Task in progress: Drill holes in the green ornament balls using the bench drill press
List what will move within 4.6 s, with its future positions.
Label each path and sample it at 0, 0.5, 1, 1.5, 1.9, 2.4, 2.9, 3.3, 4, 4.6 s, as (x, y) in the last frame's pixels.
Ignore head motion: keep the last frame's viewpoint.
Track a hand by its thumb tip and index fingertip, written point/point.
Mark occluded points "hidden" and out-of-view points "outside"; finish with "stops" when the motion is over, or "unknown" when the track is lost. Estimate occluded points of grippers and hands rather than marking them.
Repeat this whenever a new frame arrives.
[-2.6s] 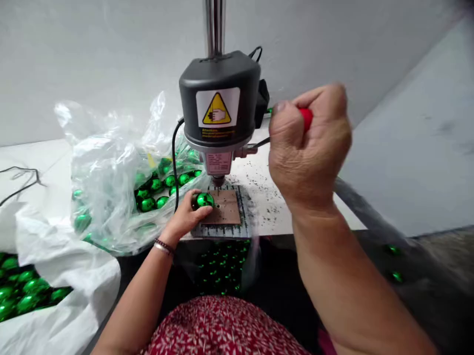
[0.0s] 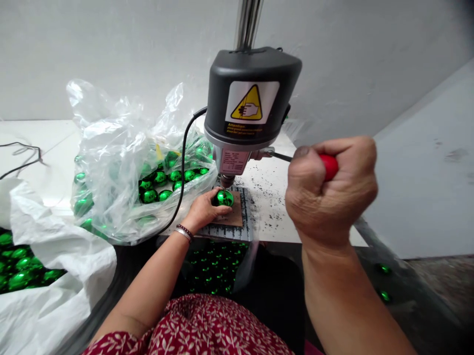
drill press lever with red knob: (328, 167) (336, 134) (337, 134) (337, 134) (337, 137) (329, 165) (316, 183) (302, 197) (335, 128) (340, 128)
green ornament ball: (225, 199) (212, 196) (216, 197) (223, 200) (224, 201) (224, 201) (223, 200) (224, 201) (222, 205) hidden
left hand: (230, 209)/(225, 191) (216, 200)/(216, 193) (221, 202)/(217, 192) (226, 208)/(221, 190) (228, 207)/(223, 194) (229, 208)/(224, 195) (228, 207)/(223, 196) (229, 208)/(223, 197) (227, 215)/(223, 201) (162, 190)/(169, 184)
right hand: (305, 148)/(305, 157) (306, 118)/(322, 135) (308, 117)/(326, 133) (306, 115)/(321, 133) (312, 115)/(306, 130) (297, 151)/(302, 159) (291, 168)/(295, 174) (283, 182)/(287, 185) (311, 109)/(308, 125) (310, 108)/(311, 125)

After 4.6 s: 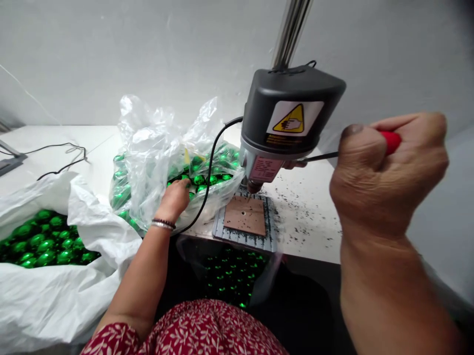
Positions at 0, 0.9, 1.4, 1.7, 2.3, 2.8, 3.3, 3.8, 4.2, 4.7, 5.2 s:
drill press lever with red knob: (390, 142) (385, 146) (384, 150) (384, 150) (384, 150) (382, 150) (382, 151) (383, 164) (371, 185) (348, 209) (343, 214)
green ornament ball: hidden (229, 208) (229, 207) (236, 210) (235, 205) (238, 203) (247, 207) stops
left hand: (187, 191)/(193, 186) (236, 216)/(230, 195) (223, 196)/(232, 201) (230, 200)/(234, 200) (241, 212)/(235, 200) (245, 211)/(240, 199) (254, 215)/(251, 201) (252, 216)/(250, 203) stops
right hand: (354, 121)/(353, 138) (358, 126)/(348, 140) (352, 128)/(347, 141) (352, 129)/(348, 142) (358, 129)/(350, 142) (352, 130)/(356, 146) (356, 130)/(353, 144) (348, 147)/(351, 154) (336, 167)/(342, 174) (327, 190)/(326, 196) (324, 193)/(324, 199)

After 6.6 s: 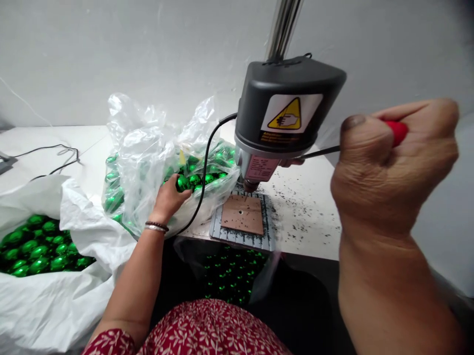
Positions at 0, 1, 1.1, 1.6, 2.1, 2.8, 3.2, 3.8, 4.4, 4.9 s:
drill press lever with red knob: (396, 132) (392, 138) (391, 139) (389, 140) (387, 141) (377, 173) (365, 190) (347, 207) (391, 136) (391, 138)
green ornament ball: (182, 183) (238, 204) (241, 204) (242, 204) (243, 207) (244, 206) (244, 208) (243, 207) (241, 210) (247, 269)
left hand: (189, 192)/(183, 180) (239, 206)/(237, 196) (241, 209)/(238, 197) (242, 208)/(239, 195) (247, 217)/(244, 199) (247, 218)/(244, 201) (247, 218)/(244, 202) (246, 218)/(244, 200) (246, 222)/(243, 206) (231, 226)/(231, 207)
right hand: (355, 115)/(348, 128) (352, 118)/(362, 132) (351, 118)/(360, 132) (356, 116)/(351, 133) (356, 120)/(350, 134) (342, 156)/(343, 163) (334, 172)/(339, 178) (321, 189)/(324, 194) (358, 123)/(350, 140) (352, 122)/(353, 134)

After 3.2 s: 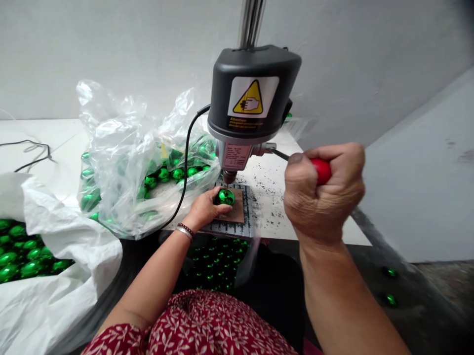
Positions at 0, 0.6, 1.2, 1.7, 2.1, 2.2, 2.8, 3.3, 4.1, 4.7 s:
drill press lever with red knob: (320, 171) (308, 188) (339, 120) (341, 123) (341, 126) (343, 125) (338, 131) (335, 130) (337, 131) (328, 158)
green ornament ball: (226, 198) (226, 198) (223, 201) (228, 255) hidden hidden hidden hidden hidden hidden
green ornament ball: hidden hidden hidden hidden hidden (186, 185) (171, 173) (208, 193) (225, 197) (226, 198)
left hand: (230, 208)/(227, 193) (229, 208)/(227, 192) (228, 212)/(225, 197) (212, 216)/(213, 198) (182, 188)/(182, 179) (190, 194)/(191, 182) (176, 175)/(171, 163) (213, 196)/(208, 184) (229, 204)/(225, 189) (231, 206)/(228, 190)
right hand: (296, 156)/(301, 162) (286, 173)/(290, 178) (313, 108)/(310, 126) (310, 108)/(313, 120) (313, 112)/(311, 123) (309, 114)/(309, 125) (306, 117)/(307, 127) (308, 110)/(307, 126) (308, 110)/(310, 125) (302, 143)/(306, 151)

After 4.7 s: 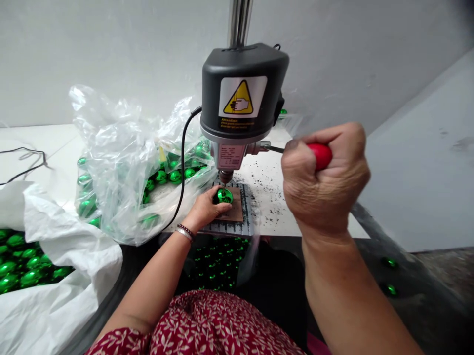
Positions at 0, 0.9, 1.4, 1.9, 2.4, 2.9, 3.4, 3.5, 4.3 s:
drill press lever with red knob: (320, 156) (298, 188) (299, 191) (328, 124) (330, 125) (332, 127) (330, 127) (327, 129) (325, 130)
green ornament ball: (224, 198) (224, 198) (224, 198) (219, 209) (222, 289) hidden hidden hidden hidden
green ornament ball: hidden hidden hidden hidden hidden (177, 178) (179, 180) (174, 181) (214, 196)
left hand: (229, 206)/(226, 190) (230, 206)/(227, 194) (230, 206)/(226, 194) (225, 223)/(222, 203) (191, 194)/(194, 185) (180, 184)/(179, 172) (175, 176)/(175, 171) (170, 177)/(169, 173) (215, 188)/(214, 186)
right hand: (294, 142)/(298, 150) (277, 175)/(282, 177) (280, 173)/(284, 176) (300, 113)/(303, 125) (301, 114)/(299, 124) (298, 115)/(302, 127) (298, 112)/(302, 123) (298, 113)/(300, 124) (298, 113)/(299, 126)

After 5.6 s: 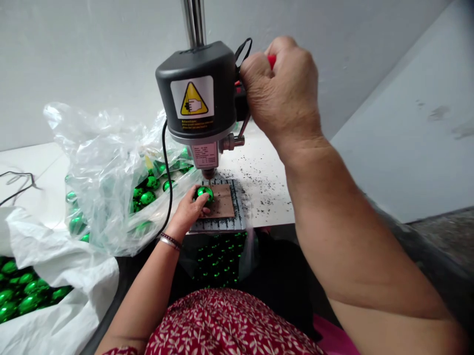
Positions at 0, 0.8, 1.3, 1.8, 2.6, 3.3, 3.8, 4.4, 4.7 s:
drill press lever with red knob: (272, 61) (273, 61) (282, 143) (277, 161) (282, 107) (285, 96) (283, 94) stops
green ornament ball: (204, 194) (213, 195) (215, 196) (214, 196) (213, 198) hidden hidden hidden hidden
green ornament ball: hidden hidden hidden hidden hidden (169, 187) (157, 179) (202, 201) (205, 200)
left hand: (208, 194)/(205, 187) (216, 203)/(214, 189) (218, 205)/(217, 194) (219, 205)/(217, 196) (219, 205)/(214, 195) (172, 189)/(171, 186) (164, 180)/(162, 176) (208, 209)/(202, 193) (210, 207)/(204, 193)
right hand: (253, 56)/(261, 75) (250, 56)/(266, 73) (258, 132)/(265, 138) (259, 150)/(264, 157) (258, 101)/(264, 113) (256, 93)/(263, 99) (253, 92)/(263, 99) (251, 88)/(264, 95) (247, 90)/(261, 97)

